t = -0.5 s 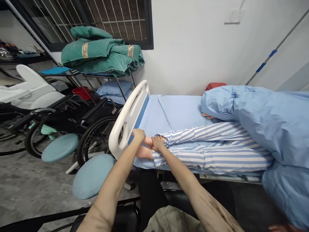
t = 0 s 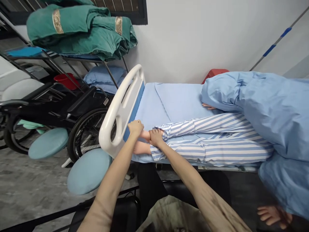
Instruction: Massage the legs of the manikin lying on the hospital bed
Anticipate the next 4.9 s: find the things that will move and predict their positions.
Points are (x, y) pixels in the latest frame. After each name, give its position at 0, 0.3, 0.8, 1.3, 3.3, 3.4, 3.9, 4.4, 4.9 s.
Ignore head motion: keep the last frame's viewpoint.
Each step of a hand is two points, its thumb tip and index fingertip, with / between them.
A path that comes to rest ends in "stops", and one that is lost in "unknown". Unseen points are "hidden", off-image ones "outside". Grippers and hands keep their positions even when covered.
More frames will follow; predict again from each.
left hand: (140, 124)/(138, 123) (141, 125)/(138, 124) (139, 129)/(133, 125) (142, 131)/(138, 129) (143, 127)/(140, 126) (143, 126)/(139, 125) (135, 143)/(132, 139) (136, 139)/(133, 140) (140, 138)/(136, 139)
right hand: (149, 140)/(150, 133) (150, 140)/(150, 133) (150, 140)/(150, 133) (150, 142)/(150, 134) (149, 140)/(149, 133) (148, 140)/(149, 133) (147, 141)/(150, 134) (145, 155)/(143, 143) (146, 157)/(146, 145)

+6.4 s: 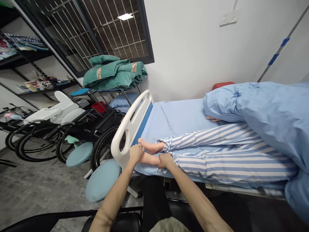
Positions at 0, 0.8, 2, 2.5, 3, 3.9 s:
left hand: (142, 146)/(140, 148) (137, 148)/(136, 150) (139, 153)/(135, 149) (140, 147)/(138, 148) stops

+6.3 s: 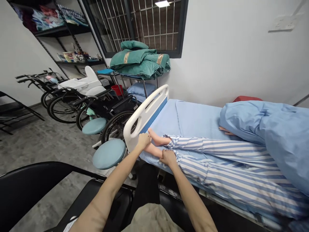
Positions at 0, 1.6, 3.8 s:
right hand: (161, 159)/(164, 154) (161, 159)/(164, 154) (226, 201)/(225, 202)

